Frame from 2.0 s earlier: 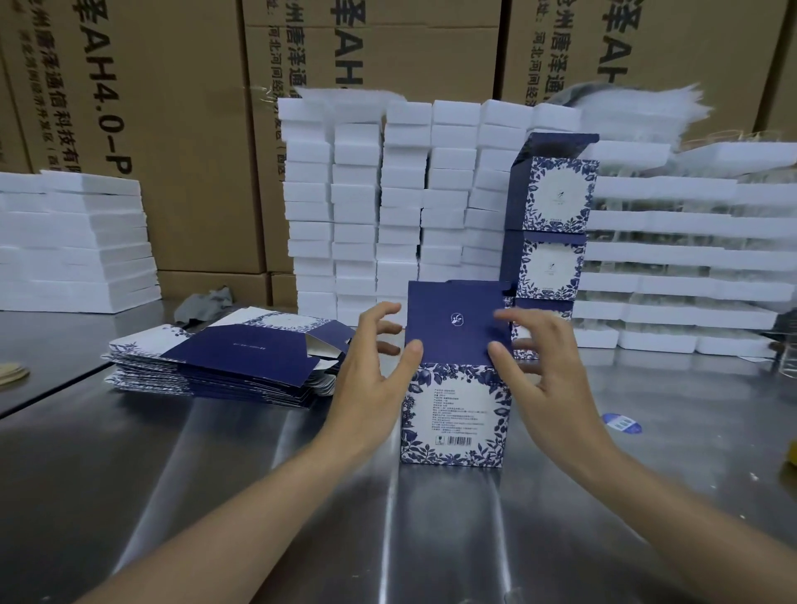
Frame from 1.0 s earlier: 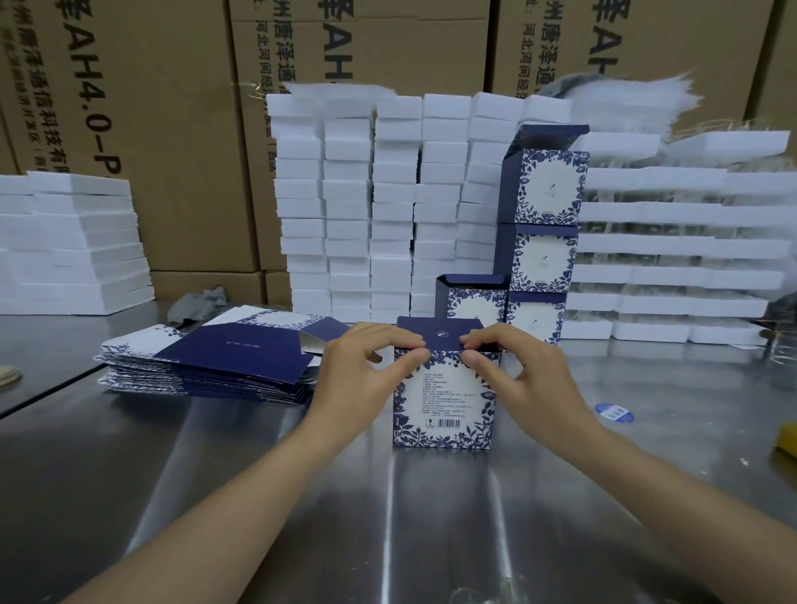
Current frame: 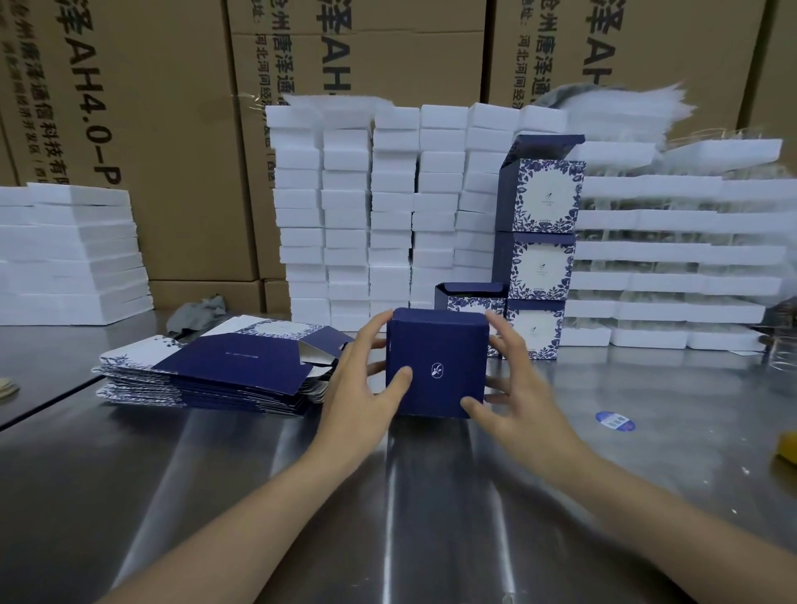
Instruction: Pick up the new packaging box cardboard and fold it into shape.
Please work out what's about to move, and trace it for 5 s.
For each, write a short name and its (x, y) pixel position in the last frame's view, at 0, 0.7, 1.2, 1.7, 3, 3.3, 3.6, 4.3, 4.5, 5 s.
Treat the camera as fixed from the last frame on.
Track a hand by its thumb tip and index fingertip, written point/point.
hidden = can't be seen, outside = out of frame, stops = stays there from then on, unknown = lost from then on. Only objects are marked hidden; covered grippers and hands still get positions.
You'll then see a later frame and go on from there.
navy and white floral packaging box: (437, 365) (442, 378) (441, 377) (442, 376) (425, 394) (436, 380) (414, 384) (424, 367) (430, 358) (474, 340)
left hand: (406, 366)/(389, 311) (436, 385)/(434, 369) (435, 382)/(435, 382) (427, 382)/(425, 356) (426, 381)/(442, 318) (461, 391)/(456, 326) (407, 356)/(417, 340) (438, 403)/(413, 333) (431, 381)/(413, 327) (475, 358)/(426, 281)
right hand: (465, 402)/(479, 321) (463, 382)/(466, 375) (460, 383)/(459, 388) (462, 391)/(463, 364) (445, 429)/(424, 361) (446, 422)/(452, 324) (435, 432)/(459, 335) (448, 431)/(451, 356) (453, 439)/(447, 364) (474, 415)/(481, 372)

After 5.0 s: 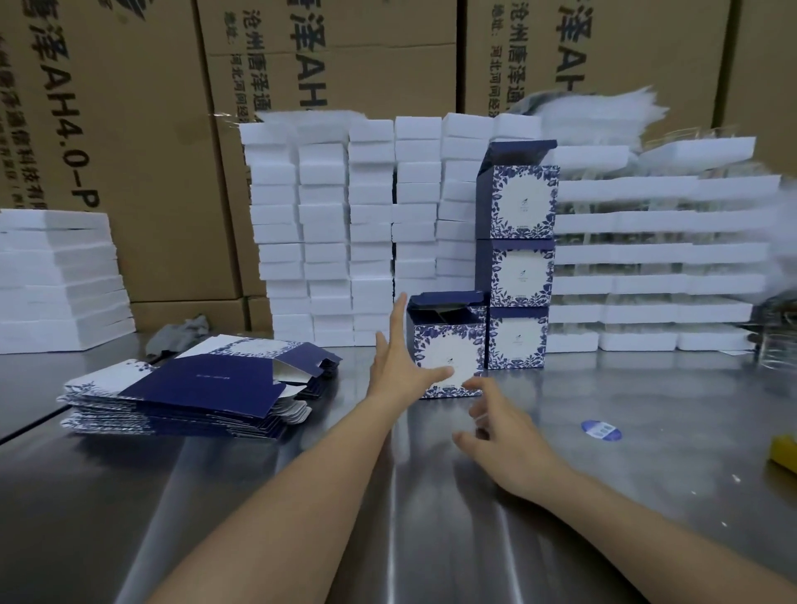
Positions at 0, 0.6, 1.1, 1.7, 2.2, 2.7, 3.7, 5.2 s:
navy and white floral packaging box: (447, 352) (436, 335) (448, 254) (458, 274) (445, 268) stops
navy and white floral packaging box: (204, 377) (204, 377) (204, 377) (204, 377) (204, 377) (238, 377) (382, 349) (441, 298)
left hand: (455, 370)/(401, 292) (428, 341)/(412, 301) (434, 252)/(397, 210) (452, 297)/(414, 274) (355, 358)/(341, 343) (276, 375)/(275, 335) (390, 350)/(373, 289) (344, 412)/(396, 339)
right hand: (454, 430)/(460, 384) (446, 445)/(444, 396) (443, 447)/(441, 399) (443, 448)/(440, 410) (443, 451)/(436, 420) (444, 453)/(435, 432) (415, 410)/(450, 330) (501, 380)/(493, 309)

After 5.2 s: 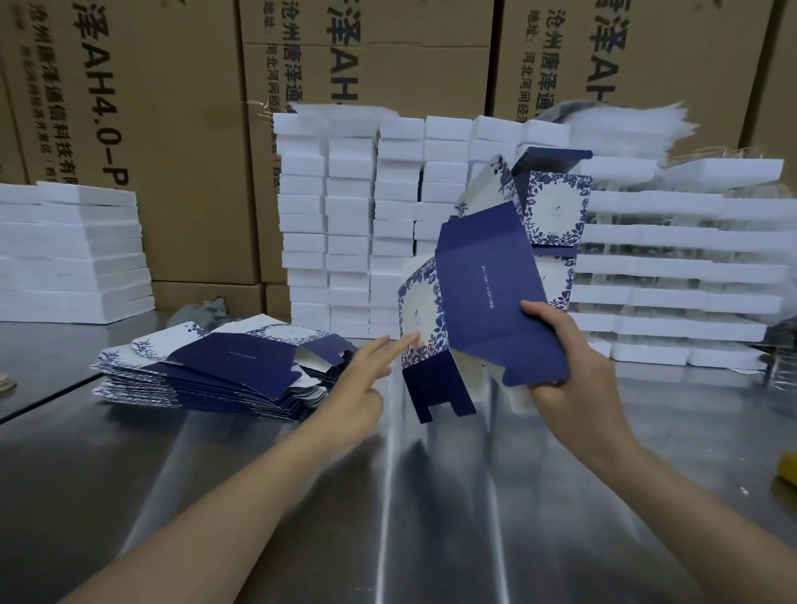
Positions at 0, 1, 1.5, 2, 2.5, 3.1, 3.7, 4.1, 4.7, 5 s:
navy and white floral packaging box: (479, 296) (458, 303) (450, 321) (428, 349) (437, 372) (434, 369) (442, 364) (445, 363) (468, 333) (474, 317)
left hand: (366, 400)/(422, 333) (397, 325)/(377, 306) (398, 324)/(412, 343) (377, 324)/(410, 349) (388, 310)/(380, 324) (385, 327)/(394, 315) (360, 374)/(404, 321) (418, 376)/(412, 311) (429, 347)/(411, 280) (441, 353)/(430, 336)
right hand: (523, 379)/(521, 310) (482, 389)/(515, 307) (469, 374)/(508, 295) (477, 374)/(476, 321) (497, 368)/(473, 330) (486, 371)/(486, 326) (513, 402)/(492, 325) (483, 388)/(506, 318) (494, 349)/(474, 396) (504, 359)/(488, 380)

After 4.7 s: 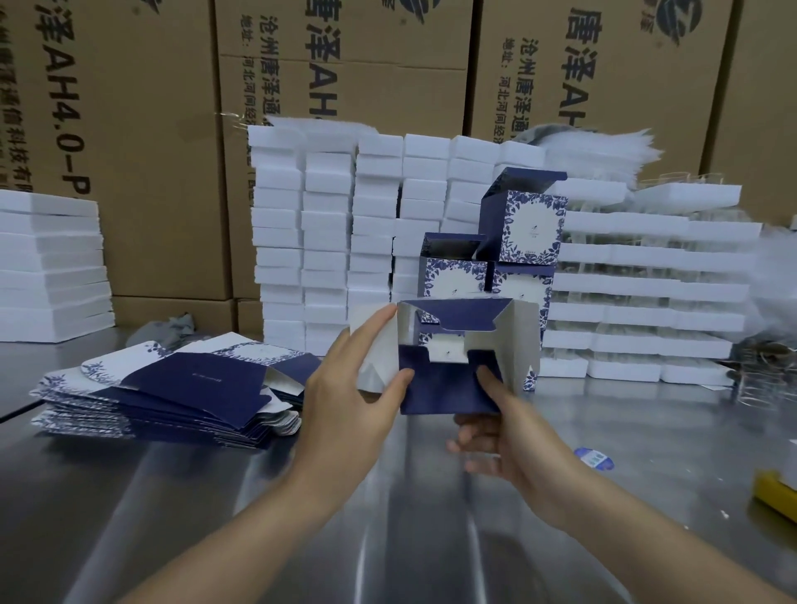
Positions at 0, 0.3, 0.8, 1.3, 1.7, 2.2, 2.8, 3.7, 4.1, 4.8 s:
navy and white floral packaging box: (448, 355) (454, 338) (466, 341) (442, 337) (401, 341) (413, 343) (468, 324) (450, 336) (454, 353) (447, 388)
left hand: (407, 371)/(389, 300) (420, 377)/(409, 359) (416, 383)/(444, 468) (385, 385)/(433, 397) (389, 394)/(426, 402) (393, 387)/(413, 392) (434, 401)/(444, 449) (445, 414)/(418, 376) (393, 402)/(403, 325) (383, 364)/(422, 359)
right hand: (475, 372)/(455, 422) (485, 382)/(469, 404) (429, 408)/(438, 469) (446, 395)/(463, 435) (421, 402)/(460, 430) (458, 391)/(460, 397) (444, 398)/(446, 444) (492, 378)/(490, 398) (507, 381)/(521, 364) (509, 342)/(508, 378)

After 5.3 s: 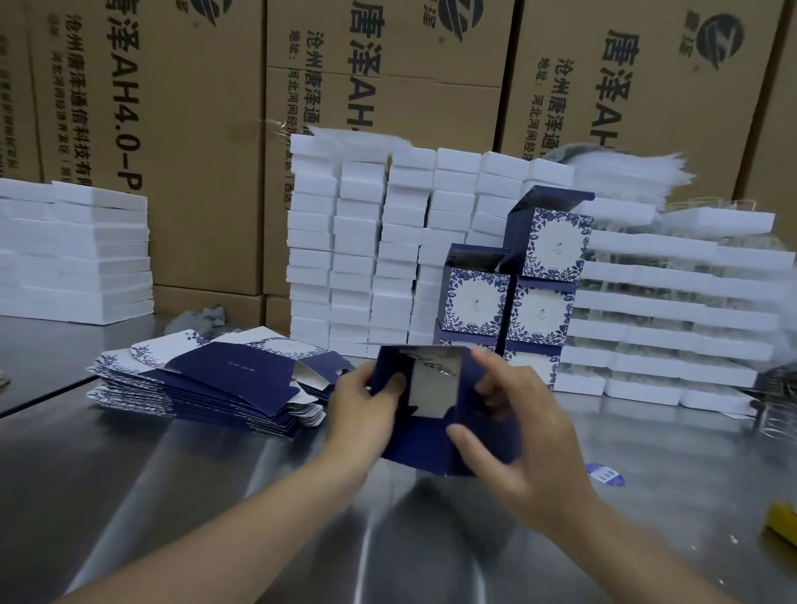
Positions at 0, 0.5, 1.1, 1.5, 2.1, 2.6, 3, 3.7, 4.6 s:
navy and white floral packaging box: (442, 408) (403, 333) (458, 324) (473, 311) (450, 317) (456, 332) (464, 348) (462, 334) (470, 365)
left hand: (399, 376)/(406, 382) (397, 375)/(410, 376) (459, 381)/(453, 447) (447, 376)/(430, 431) (417, 363)/(420, 430) (456, 388)/(456, 430) (461, 415)/(414, 341) (458, 403)/(395, 297) (460, 424)/(431, 326)
right hand: (458, 418)/(474, 351) (435, 437)/(465, 455) (472, 384)/(475, 447) (484, 379)/(479, 425) (469, 385)/(474, 424) (459, 395)/(466, 436) (523, 360)/(514, 407) (499, 381)/(498, 327) (477, 404)/(489, 339)

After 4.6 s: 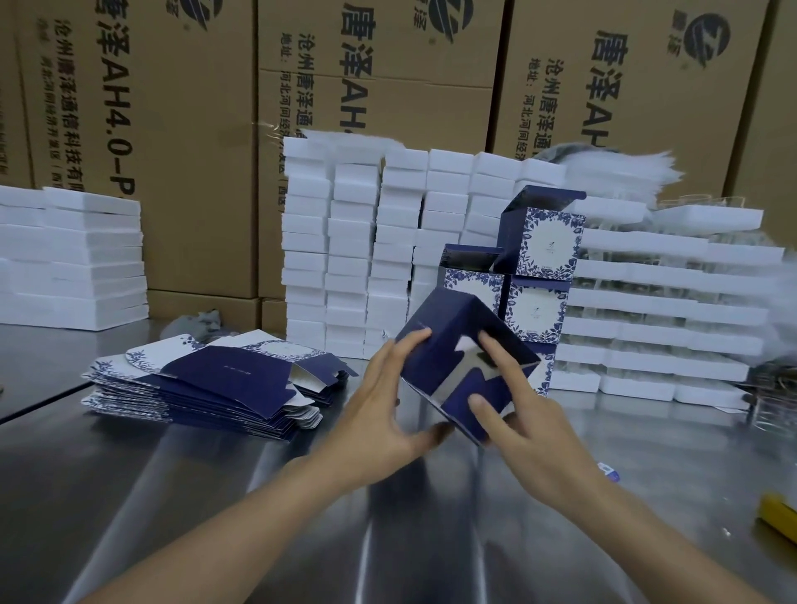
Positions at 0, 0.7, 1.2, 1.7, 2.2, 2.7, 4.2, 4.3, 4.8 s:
navy and white floral packaging box: (464, 365) (459, 333) (461, 363) (474, 339) (486, 328) (463, 326) (460, 357) (458, 357) (449, 362)
left hand: (455, 423)/(425, 327) (442, 359)/(411, 339) (427, 399)/(399, 342) (443, 393)/(436, 407) (456, 390)/(442, 432) (459, 393)/(448, 431) (440, 367)/(441, 353) (452, 384)/(438, 354) (442, 382)/(413, 357)
right hand: (472, 404)/(482, 339) (490, 370)/(495, 339) (467, 397)/(475, 379) (473, 391)/(491, 361) (462, 389)/(461, 425) (457, 386)/(459, 430) (479, 374)/(463, 359) (475, 371)/(462, 363) (468, 386)/(457, 382)

